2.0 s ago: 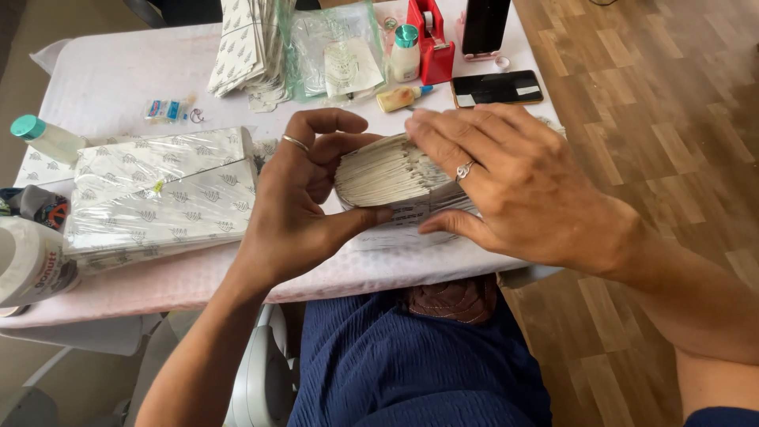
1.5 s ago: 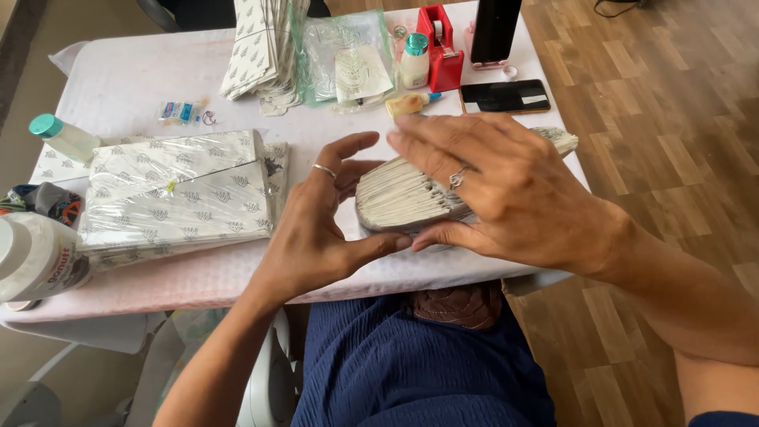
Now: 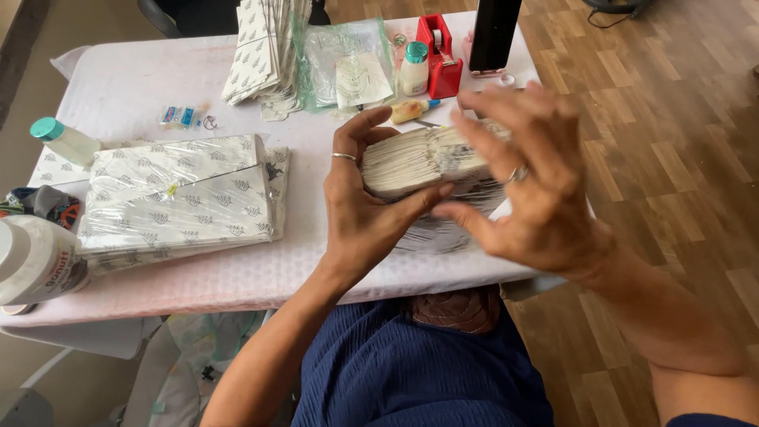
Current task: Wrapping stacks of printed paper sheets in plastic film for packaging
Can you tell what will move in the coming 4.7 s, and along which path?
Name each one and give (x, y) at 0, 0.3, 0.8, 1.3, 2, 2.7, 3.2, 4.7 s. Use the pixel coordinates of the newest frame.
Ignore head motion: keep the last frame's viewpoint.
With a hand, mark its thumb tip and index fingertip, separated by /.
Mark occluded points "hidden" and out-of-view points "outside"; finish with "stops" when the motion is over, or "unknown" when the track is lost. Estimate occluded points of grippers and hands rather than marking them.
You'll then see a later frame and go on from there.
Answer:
stack of black-logo printed paper sheets in clear plastic: (439, 172) (436, 177) (439, 177) (462, 179) (479, 198) (481, 193) (479, 194) (461, 183)
left hand: (450, 186)/(385, 111) (455, 191)/(390, 110) (458, 191)/(400, 102) (449, 193)/(425, 100) (446, 232)/(455, 121) (445, 223)/(458, 152) (442, 224)/(457, 158) (368, 109)/(365, 129)
right hand: (419, 211)/(458, 116) (425, 226)/(432, 133) (412, 241)/(425, 125) (481, 187)/(492, 133) (496, 162)/(486, 166) (521, 138)/(507, 143) (533, 143)/(511, 126) (577, 117)/(554, 127)

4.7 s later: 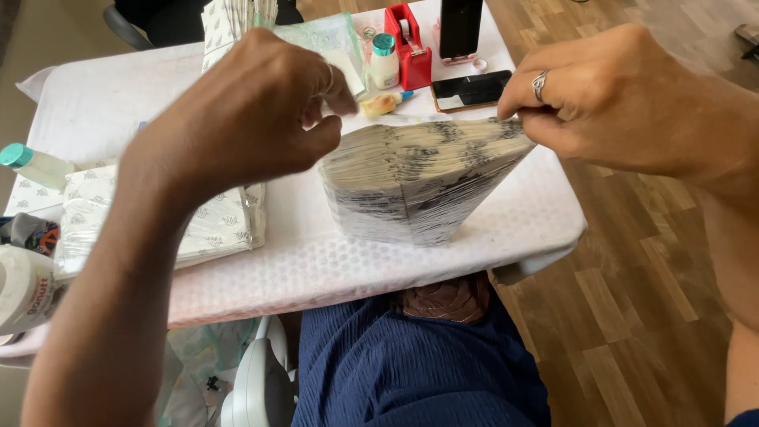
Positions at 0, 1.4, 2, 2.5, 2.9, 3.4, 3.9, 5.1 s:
stack of black-logo printed paper sheets in clear plastic: (417, 178) (451, 165) (443, 164) (437, 164) (435, 159) (437, 163) (446, 171) (433, 168)
left hand: (312, 112)/(312, 132) (441, 163)/(418, 170) (403, 148)/(417, 162) (406, 165)/(394, 176) (423, 190)/(415, 192) (400, 174)/(415, 187) (424, 182)/(405, 171) (416, 184)/(369, 147)
right hand: (528, 100)/(507, 112) (508, 129)/(502, 143) (487, 128)/(483, 142) (482, 138)/(470, 149) (445, 165)/(454, 159) (502, 137)/(505, 142) (536, 150)/(545, 127) (477, 193)/(484, 91)

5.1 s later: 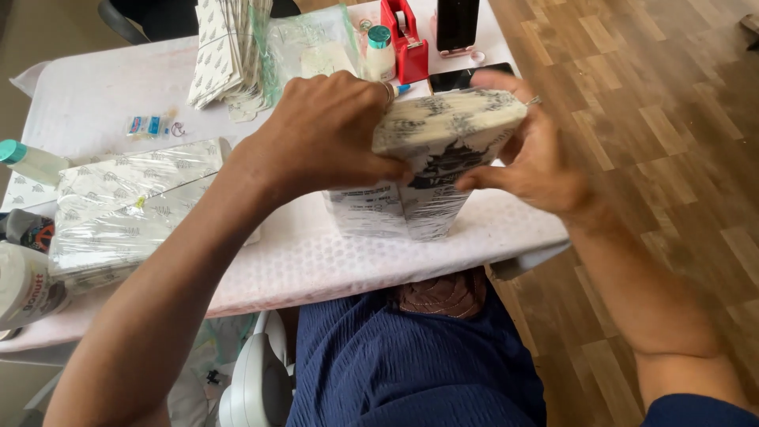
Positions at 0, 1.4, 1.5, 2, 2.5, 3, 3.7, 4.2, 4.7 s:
stack of black-logo printed paper sheets in clear plastic: (425, 160) (398, 158) (401, 159) (404, 187) (381, 239) (383, 205) (397, 199) (397, 202) (402, 182)
left hand: (407, 176)/(359, 139) (320, 170)/(299, 173) (326, 172)/(302, 172) (349, 195)/(327, 190) (337, 206)/(314, 198) (333, 226)/(304, 211) (311, 205)/(311, 210) (391, 256)/(393, 257) (478, 275)/(443, 220)
right hand: (468, 185)/(475, 81) (446, 167)/(475, 141) (455, 165)/(489, 131) (464, 187)/(503, 148) (470, 264)/(483, 244) (457, 196)/(474, 170) (484, 132)/(484, 141) (451, 173)/(452, 158) (462, 154)/(457, 139)

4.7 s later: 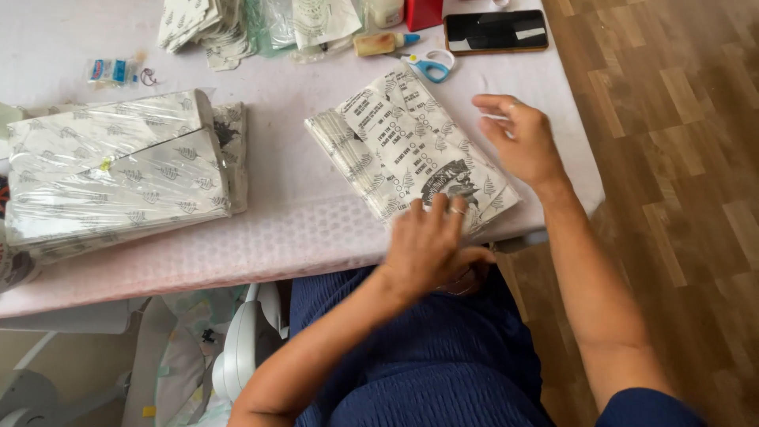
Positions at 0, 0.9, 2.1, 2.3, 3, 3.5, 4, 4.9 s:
stack of black-logo printed paper sheets in clear plastic: (412, 152) (410, 194) (412, 200) (411, 201) (419, 201) (426, 198) (425, 200) (419, 201)
left hand: (490, 259)/(456, 198) (347, 211)/(315, 197) (325, 212)/(312, 196) (327, 214)/(313, 195) (318, 211)/(313, 195) (342, 206)/(314, 196) (347, 200)/(313, 177) (318, 183)/(319, 175)
right hand: (481, 121)/(476, 102) (509, 204)/(510, 201) (503, 188)/(504, 169) (497, 186)/(499, 174) (526, 198)/(526, 196) (535, 187)/(539, 187) (566, 198)/(575, 197) (524, 231)/(523, 218)

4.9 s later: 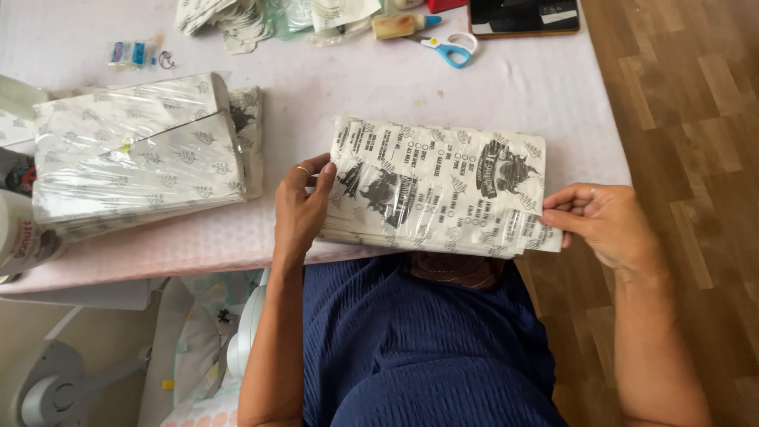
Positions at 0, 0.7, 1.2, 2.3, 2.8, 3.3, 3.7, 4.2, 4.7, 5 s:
left hand: (330, 166)/(331, 159) (323, 167)/(330, 157) (325, 167)/(332, 157) (346, 174)/(330, 162) (347, 178)/(328, 163) (359, 174)/(357, 154) (480, 262)/(485, 236) (472, 255)/(482, 236) stops
right hand: (541, 221)/(542, 208) (523, 216)/(525, 205) (528, 214)/(529, 201) (512, 223)/(521, 203) (524, 227)/(524, 226) (531, 203)/(531, 194) (521, 207)/(523, 206) (523, 201)/(515, 184) (499, 224)/(508, 183) (519, 208)/(499, 199)

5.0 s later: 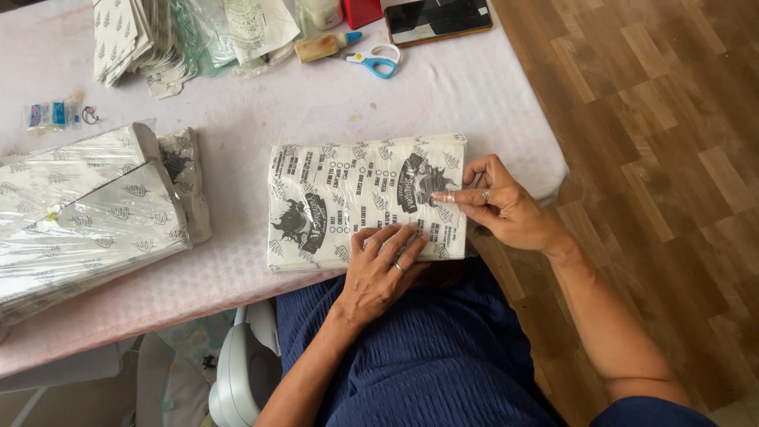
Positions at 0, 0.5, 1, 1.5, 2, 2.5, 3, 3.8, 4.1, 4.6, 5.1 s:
stack of black-logo printed paper sheets in clear plastic: (366, 203) (366, 204) (367, 203) (366, 203) (367, 204) (369, 203) (375, 197) (373, 202) (365, 204) (397, 136) (362, 160)
left hand: (427, 257)/(429, 235) (426, 258)/(427, 236) (425, 257)/(427, 237) (424, 257)/(426, 238) (425, 260)/(426, 244) (355, 181)/(354, 167) (351, 171)/(339, 153) (358, 181)/(351, 143) (430, 201)/(440, 143) (356, 144)/(321, 79) (370, 181)/(288, 103)
right hand: (462, 204)/(442, 198) (459, 189)/(446, 174) (446, 204)/(439, 197) (440, 203)/(431, 196) (439, 196)/(427, 192) (465, 188)/(451, 181) (471, 213)/(467, 207) (463, 243)/(474, 221) (440, 247)/(453, 235) (477, 156)/(504, 63) (381, 230)/(375, 71)

